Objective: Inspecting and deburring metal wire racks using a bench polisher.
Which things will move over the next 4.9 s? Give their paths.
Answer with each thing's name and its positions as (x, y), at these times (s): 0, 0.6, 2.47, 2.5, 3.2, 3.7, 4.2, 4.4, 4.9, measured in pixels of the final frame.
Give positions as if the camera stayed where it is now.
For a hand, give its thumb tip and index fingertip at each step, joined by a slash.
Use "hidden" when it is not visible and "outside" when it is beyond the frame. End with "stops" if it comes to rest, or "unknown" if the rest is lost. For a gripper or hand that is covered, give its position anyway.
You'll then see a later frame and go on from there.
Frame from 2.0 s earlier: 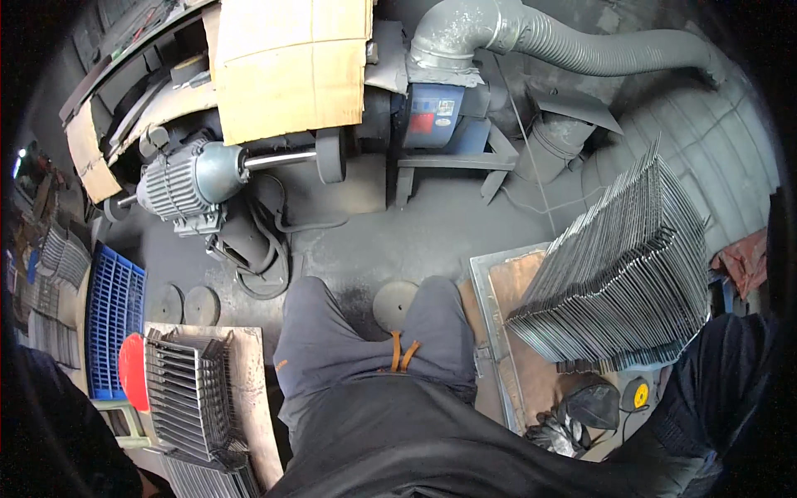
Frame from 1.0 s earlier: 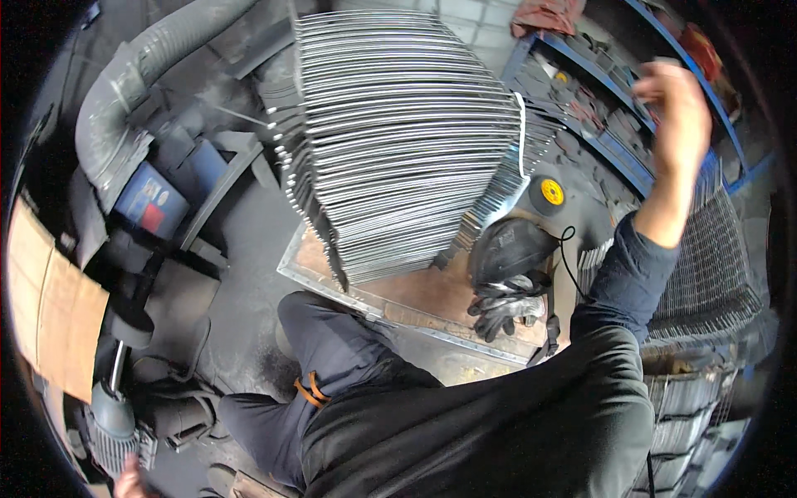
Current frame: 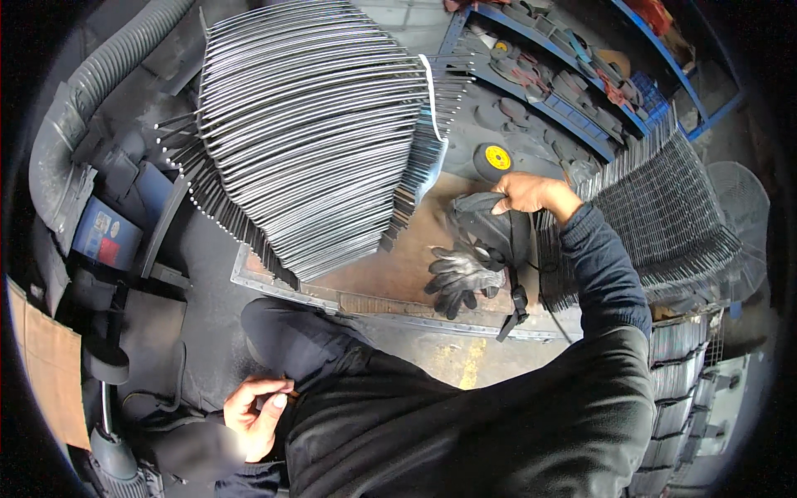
black waist pouch with strap: (489, 228) (540, 341) hidden hidden hidden hidden hidden hidden hidden
left hand: (283, 397)/(281, 387) (487, 355)/(480, 297) outside outside outside outside unknown
right hand: (495, 215)/(494, 203) (570, 333)/(575, 306) (556, 298)/(545, 318) (569, 289)/(558, 310) (534, 263)/(525, 271) (459, 337)/(450, 330) (422, 349)/(426, 335) (259, 340)/(289, 370) (166, 397)/(158, 343)

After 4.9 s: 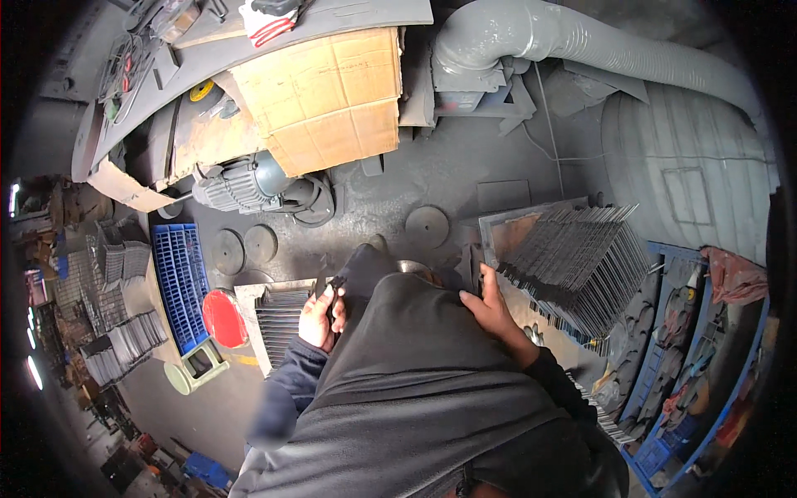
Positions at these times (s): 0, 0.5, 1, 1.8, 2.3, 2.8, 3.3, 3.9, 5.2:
black waist pouch with strap: hidden hidden (393, 276) (399, 282) (398, 291) (404, 288) hidden hidden hidden
light blue and white face mask: hidden hidden hidden hidden hidden hidden hidden (601, 349) (622, 366)
left hand: (329, 289)/(343, 293) (362, 292)/(375, 296) (368, 285)/(384, 289) (376, 285)/(390, 291) (388, 291)/(397, 297) (399, 305)/(400, 301) (376, 281)/(352, 264) (427, 260)/(424, 258) (478, 312)/(486, 303)
right hand: (464, 291)/(473, 262) (437, 285)/(433, 275) (414, 280)/(417, 267) (419, 289)/(414, 275) (416, 292)/(411, 282) (440, 304)/(436, 295) (441, 282)/(445, 279) (423, 271)/(423, 258) (603, 384)/(601, 383)

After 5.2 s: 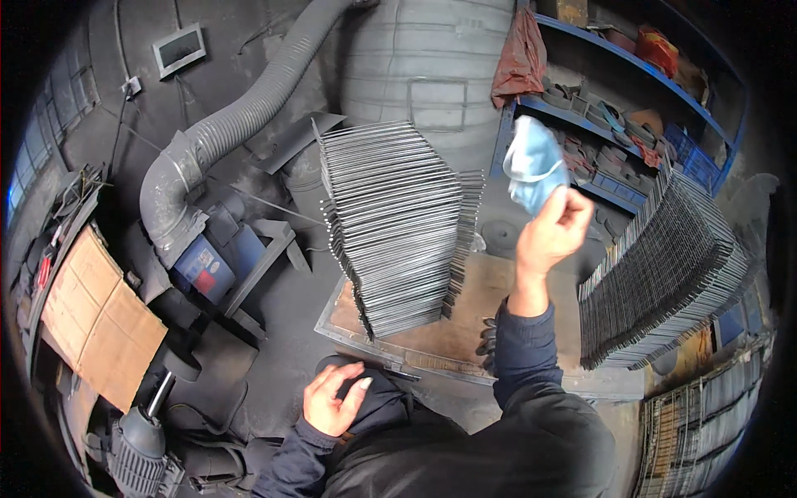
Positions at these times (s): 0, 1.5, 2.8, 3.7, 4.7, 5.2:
light blue and white face mask: (536, 166) (218, 418) (224, 420) (201, 414) hidden hidden
left hand: (364, 381)/(354, 364) (198, 435)/(191, 429) (205, 444)/(197, 430) (184, 443)/(181, 441) unknown
right hand: (556, 194)/(557, 198) (224, 383)/(224, 374) (227, 395)/(218, 382) (202, 386)/(207, 388) unknown

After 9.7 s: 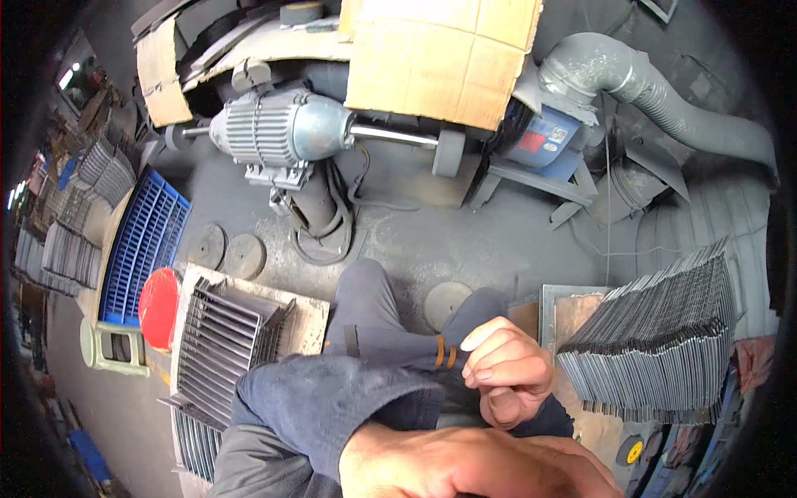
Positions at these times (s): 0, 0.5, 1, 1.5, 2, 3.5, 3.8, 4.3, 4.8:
pair of grey-white work gloves: hidden hidden hidden hidden hidden (575, 457) (575, 457) (575, 457) (558, 466)
right hand: (482, 397)/(484, 373) (634, 495)/outside unknown

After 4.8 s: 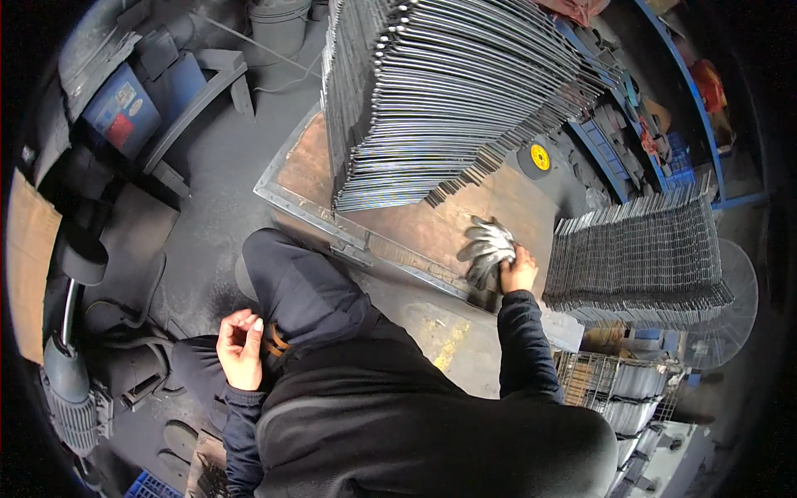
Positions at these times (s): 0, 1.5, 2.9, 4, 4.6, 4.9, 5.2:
pair of grey-white work gloves: (488, 250) (187, 355) (194, 394) (209, 374) (171, 401) (172, 392) (183, 401)
left hand: (256, 323)/(249, 315) (209, 341)/(196, 320) (198, 375)/(192, 381) (202, 335)/(202, 337) (182, 368)/(182, 371) (183, 361)/(180, 366) (171, 358)/(172, 354)
right hand: (504, 263)/(515, 241) (218, 324)/(196, 309) (189, 326)/(186, 329) (207, 319)/(201, 313) (196, 339)/(184, 345) (189, 342)/(174, 335) (184, 357)/(174, 356)

